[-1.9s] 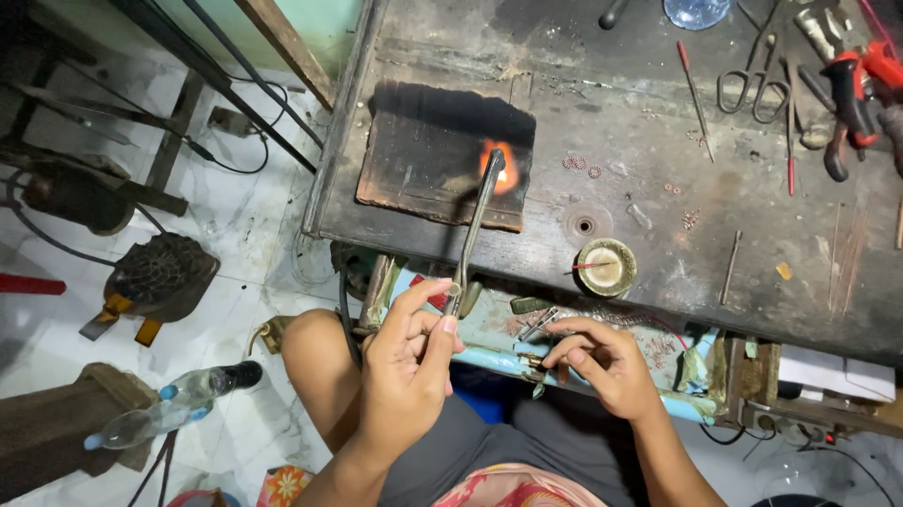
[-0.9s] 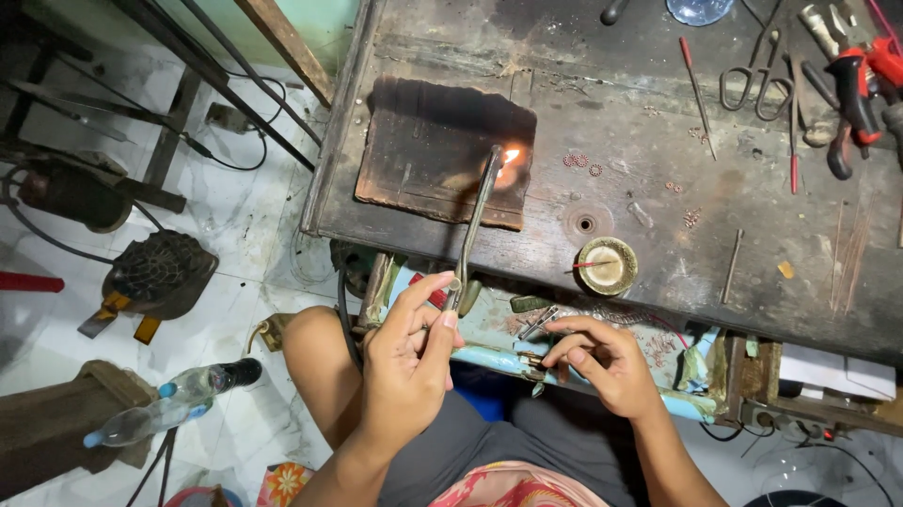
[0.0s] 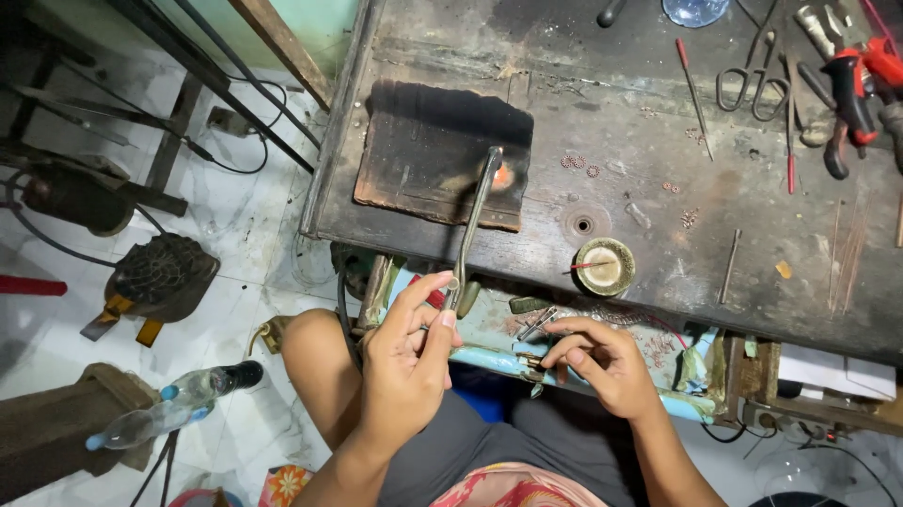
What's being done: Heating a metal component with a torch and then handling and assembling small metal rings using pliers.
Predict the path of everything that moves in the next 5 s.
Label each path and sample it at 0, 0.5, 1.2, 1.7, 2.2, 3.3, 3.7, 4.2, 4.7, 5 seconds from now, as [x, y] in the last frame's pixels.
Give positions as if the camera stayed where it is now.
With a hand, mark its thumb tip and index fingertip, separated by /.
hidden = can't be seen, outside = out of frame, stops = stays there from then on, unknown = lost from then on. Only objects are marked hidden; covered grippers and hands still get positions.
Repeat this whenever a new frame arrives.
metal gas torch: [464, 252] [464, 256] [470, 255] [393, 242] [87, 104] hidden hidden hidden hidden hidden
light blue wooden drawer: [542, 338] [542, 338] [542, 338] [542, 338] [542, 338] [541, 326] [534, 364] [532, 382] stops
metal tweezers: hidden hidden hidden hidden hidden hidden [544, 318] [541, 347] hidden hidden
left hand: [446, 317]/[450, 279] [450, 313]/[452, 278] [455, 308]/[457, 272] [375, 309]/[374, 275] [125, 171]/[120, 145] [255, 185]/[246, 181] [502, 334]/[505, 319] [496, 350]/[509, 353] [524, 366]/[535, 359] [546, 363]/[546, 369]
right hand: [568, 350]/[546, 330] [569, 356]/[549, 335] [652, 437]/[636, 453] unknown

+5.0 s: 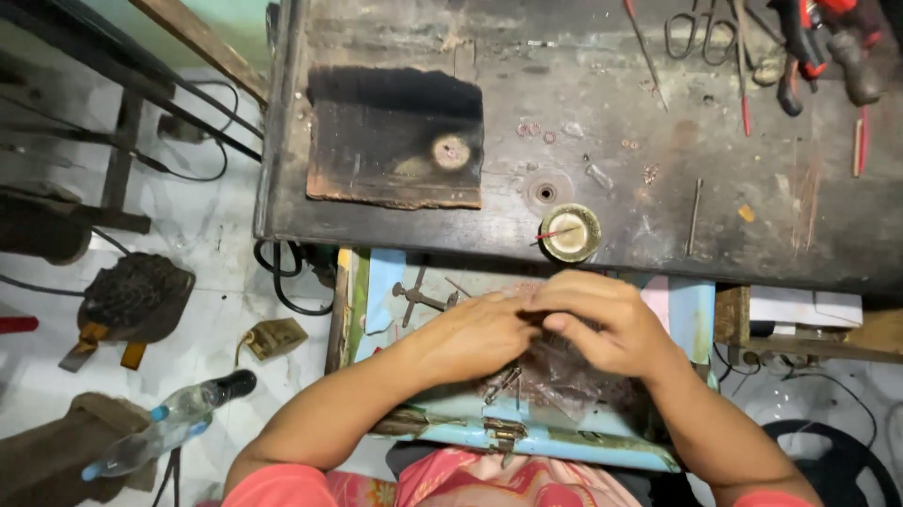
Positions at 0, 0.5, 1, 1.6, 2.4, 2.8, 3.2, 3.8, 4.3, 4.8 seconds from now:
metal tweezers: hidden hidden [423, 230] [408, 189] [423, 187] [467, 237] [491, 243] [486, 261] [500, 253] [505, 254]
small round cup with red stick: [569, 234] [569, 234] [569, 234] [569, 234] [569, 234] [571, 233] [577, 232] [575, 229] [605, 222] [614, 223]
small metal ring piece: [450, 151] [450, 151] [450, 151] [450, 151] [451, 153] [529, 224] [533, 237] [530, 263] [551, 250] [560, 244]
left hand: [524, 338]/[525, 345] [526, 404]/[534, 396] [454, 225]/[465, 225] [415, 182]/[414, 177] [428, 181]/[428, 181] [475, 227]/[480, 231] [476, 247]/[464, 256] [470, 260]/[457, 266] [503, 252]/[497, 262] [510, 250]/[512, 254]
right hand: [546, 327]/[522, 316] [542, 366]/[493, 343] [679, 252]/[644, 237] [709, 227]/[685, 222] [562, 269]/[590, 197] [567, 264]/[590, 195] [574, 263]/[595, 190] [575, 260]/[597, 188] [599, 251]/[631, 178] [608, 254]/[641, 181]

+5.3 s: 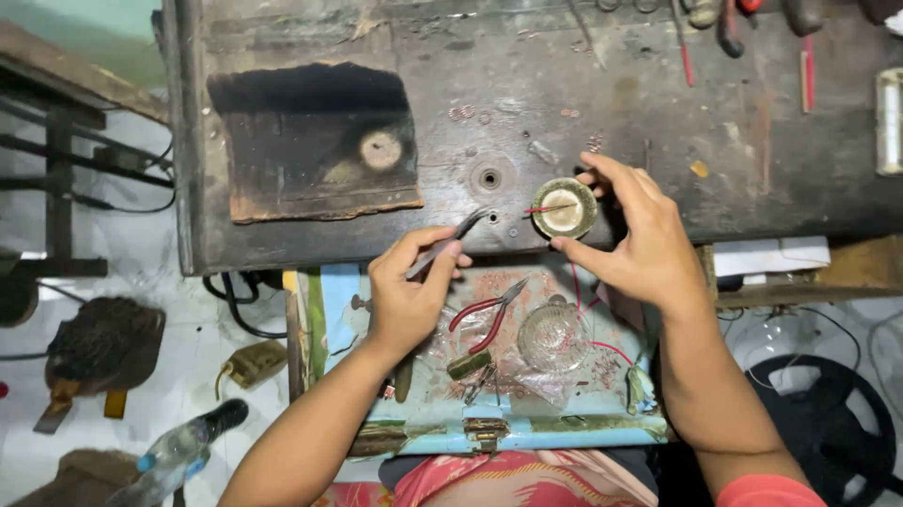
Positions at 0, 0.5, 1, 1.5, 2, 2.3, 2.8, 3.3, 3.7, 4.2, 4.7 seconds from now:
metal tweezers: [446, 244] [454, 240] [462, 256] [471, 256] [476, 255] [479, 254] [478, 255] [484, 263] [486, 260] [492, 257] [502, 263]
small round cup with red stick: [562, 208] [600, 116] [513, 85] stops
thin metal rod: [646, 158] [644, 164] [642, 170] [640, 174] [613, 209] [551, 218] [537, 219] [535, 227] [536, 227] [547, 228] [568, 230]
small metal ring piece: [512, 232] [512, 232] [512, 232] [512, 232] [512, 229] [516, 228] [514, 228] [511, 231] [513, 227] [521, 229] [538, 232]
left hand: [454, 245]/[458, 233] [453, 244]/[452, 239] [458, 258]/[459, 256] [471, 261]/[472, 260] [475, 260]/[475, 259] [475, 259]/[475, 259] [476, 259]/[476, 257] [481, 269]/[481, 267] [483, 274]/[481, 268] [492, 269]/[488, 263] [503, 273]/[501, 265]
right hand: [565, 240]/[587, 155] [589, 151]/[634, 66] [539, 120]/[569, 39] [636, 185]/[656, 161] [611, 212]/[626, 158] [545, 216]/[549, 211] [540, 214]/[543, 215] [539, 216]/[540, 221] [538, 215]/[540, 221] [545, 216]/[549, 219] [560, 217]/[563, 221]

